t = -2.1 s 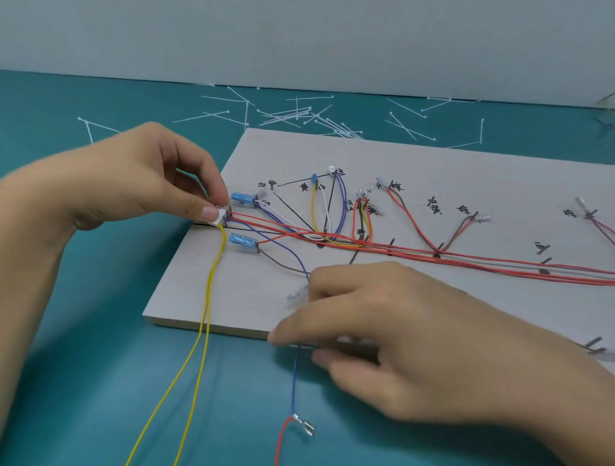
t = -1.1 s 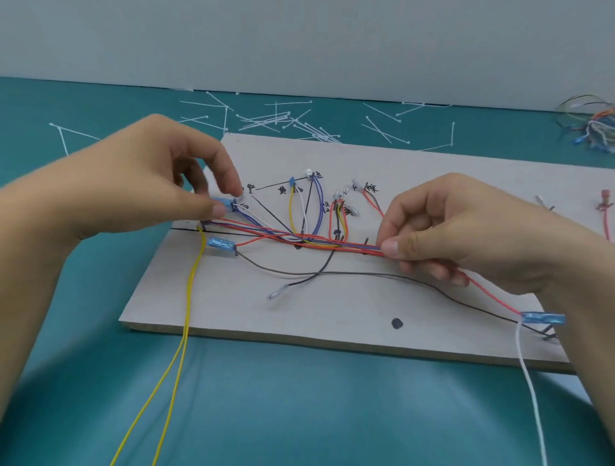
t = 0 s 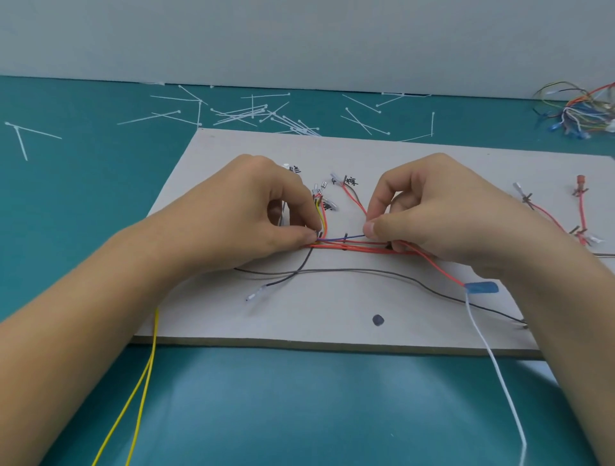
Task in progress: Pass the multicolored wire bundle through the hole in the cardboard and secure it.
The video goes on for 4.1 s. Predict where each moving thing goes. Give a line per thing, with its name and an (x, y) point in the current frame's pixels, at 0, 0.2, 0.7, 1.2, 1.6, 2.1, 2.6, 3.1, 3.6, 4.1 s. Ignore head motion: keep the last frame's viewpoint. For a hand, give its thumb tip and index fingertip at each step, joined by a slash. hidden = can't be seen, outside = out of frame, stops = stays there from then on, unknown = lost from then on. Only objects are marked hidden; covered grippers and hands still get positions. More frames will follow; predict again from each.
multicolored wire bundle: (325, 242) (326, 242) (335, 245) (329, 243) (307, 240) (302, 239) (301, 239) (295, 238) stops
left hand: (313, 235)/(319, 234) (316, 234)/(327, 231) (325, 235)/(342, 240) (319, 236)/(305, 228) (268, 230)/(274, 229) (263, 229)/(269, 236) (270, 234)/(267, 237) (217, 198)/(202, 158) (191, 119)/(193, 129) (200, 192)/(208, 176)
right hand: (369, 227)/(373, 224) (391, 228)/(386, 235) (396, 232)/(401, 241) (393, 213)/(394, 222) (399, 212)/(406, 227) (379, 162)/(387, 180) (302, 151)/(320, 154) (289, 157)/(304, 161) (288, 162)/(303, 166) (286, 161)/(302, 166)

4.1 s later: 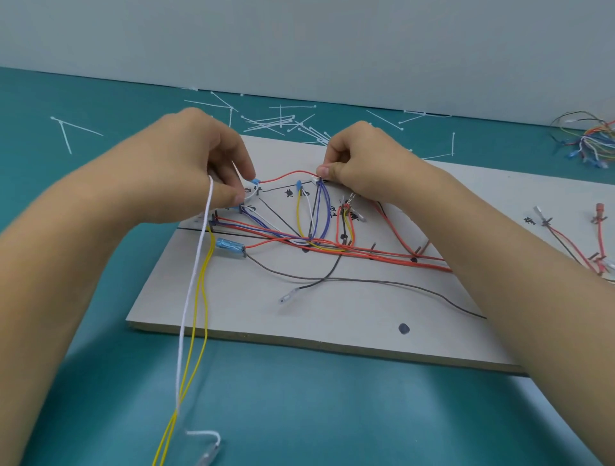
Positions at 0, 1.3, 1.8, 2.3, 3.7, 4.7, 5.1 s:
multicolored wire bundle: (319, 245) (259, 234) (309, 243) (316, 246) (332, 248) stops
left hand: (237, 195)/(247, 180) (230, 211)/(236, 216) (234, 195)/(259, 203) (293, 206)/(284, 202) (315, 238)/(342, 190) (319, 241)/(324, 199) (318, 239)/(327, 206)
right hand: (315, 170)/(330, 177) (244, 199)/(270, 209) (324, 201)/(326, 229) (371, 267)/(377, 285) (378, 248)/(403, 251) (404, 248)/(414, 243) (408, 248)/(412, 245)

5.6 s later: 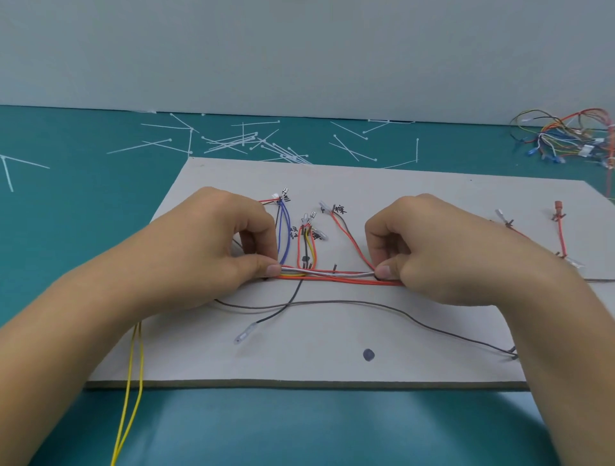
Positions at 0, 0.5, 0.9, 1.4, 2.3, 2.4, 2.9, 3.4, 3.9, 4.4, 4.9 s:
multicolored wire bundle: (300, 273) (255, 274) (273, 275) (335, 277) (342, 278) (343, 278) (341, 278) (295, 282) (324, 283) stops
left hand: (280, 267)/(268, 267) (228, 267)/(225, 254) (242, 270)/(257, 267) (308, 269)/(324, 271) (322, 268)/(329, 268) (322, 269)/(328, 269) (318, 267)/(323, 269) (271, 269)/(286, 271) (303, 276)/(312, 285) stops
right hand: (380, 267)/(391, 267) (327, 267)/(338, 264) (373, 252)/(371, 258) (371, 258)/(372, 257) (416, 264)/(401, 254) (415, 267)/(404, 253) (420, 265)/(403, 266) (387, 270)/(382, 264) (391, 266)/(386, 264) (383, 259)/(373, 251) (379, 254)/(374, 246)

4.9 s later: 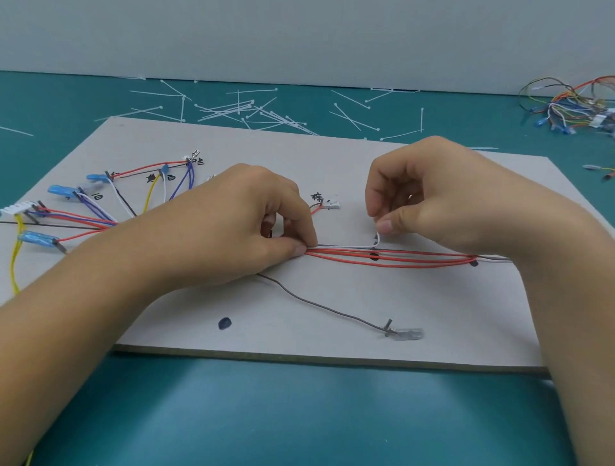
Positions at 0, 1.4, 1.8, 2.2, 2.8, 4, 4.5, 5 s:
multicolored wire bundle: (322, 253) (314, 251) (292, 250) (286, 249) (249, 248) (242, 245) (238, 246) (268, 242)
left hand: (305, 246)/(313, 251) (307, 236)/(301, 235) (274, 238)/(278, 234) (267, 233)/(274, 234) (221, 185)/(220, 191) (210, 222)/(217, 220) (209, 237)/(215, 228) (219, 200)/(223, 202)
right hand: (381, 223)/(376, 212) (370, 210)/(361, 212) (372, 221)/(377, 230) (378, 225)/(389, 235) (417, 217)/(423, 225) (330, 237)/(343, 239) (326, 238)/(343, 237) (360, 229)/(353, 229)

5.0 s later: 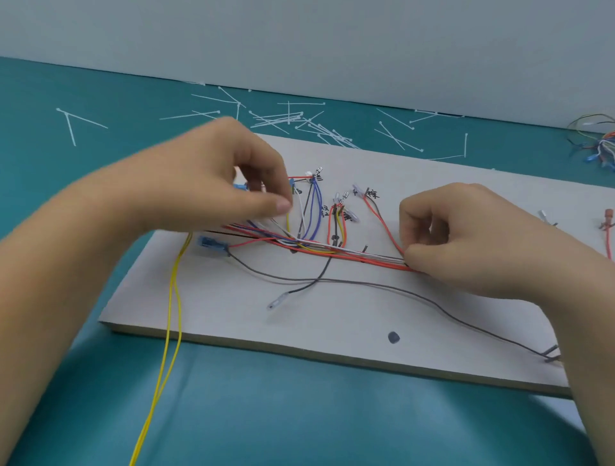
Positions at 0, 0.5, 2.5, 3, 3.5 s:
multicolored wire bundle: (317, 248) (312, 246) (315, 248) (315, 248) (269, 237)
left hand: (282, 204)/(284, 206) (197, 246)/(195, 213) unknown
right hand: (409, 245)/(402, 244) (371, 256)/(372, 253) (372, 249)/(371, 247) (369, 250)/(370, 250) (368, 197)/(360, 237)

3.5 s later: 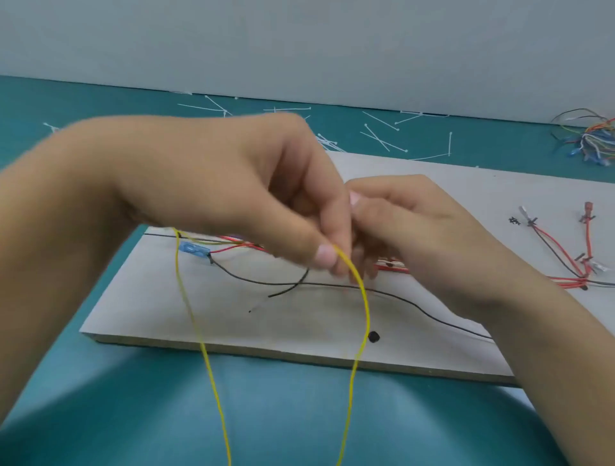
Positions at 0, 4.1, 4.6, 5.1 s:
multicolored wire bundle: (245, 243) hidden (293, 251) (292, 251)

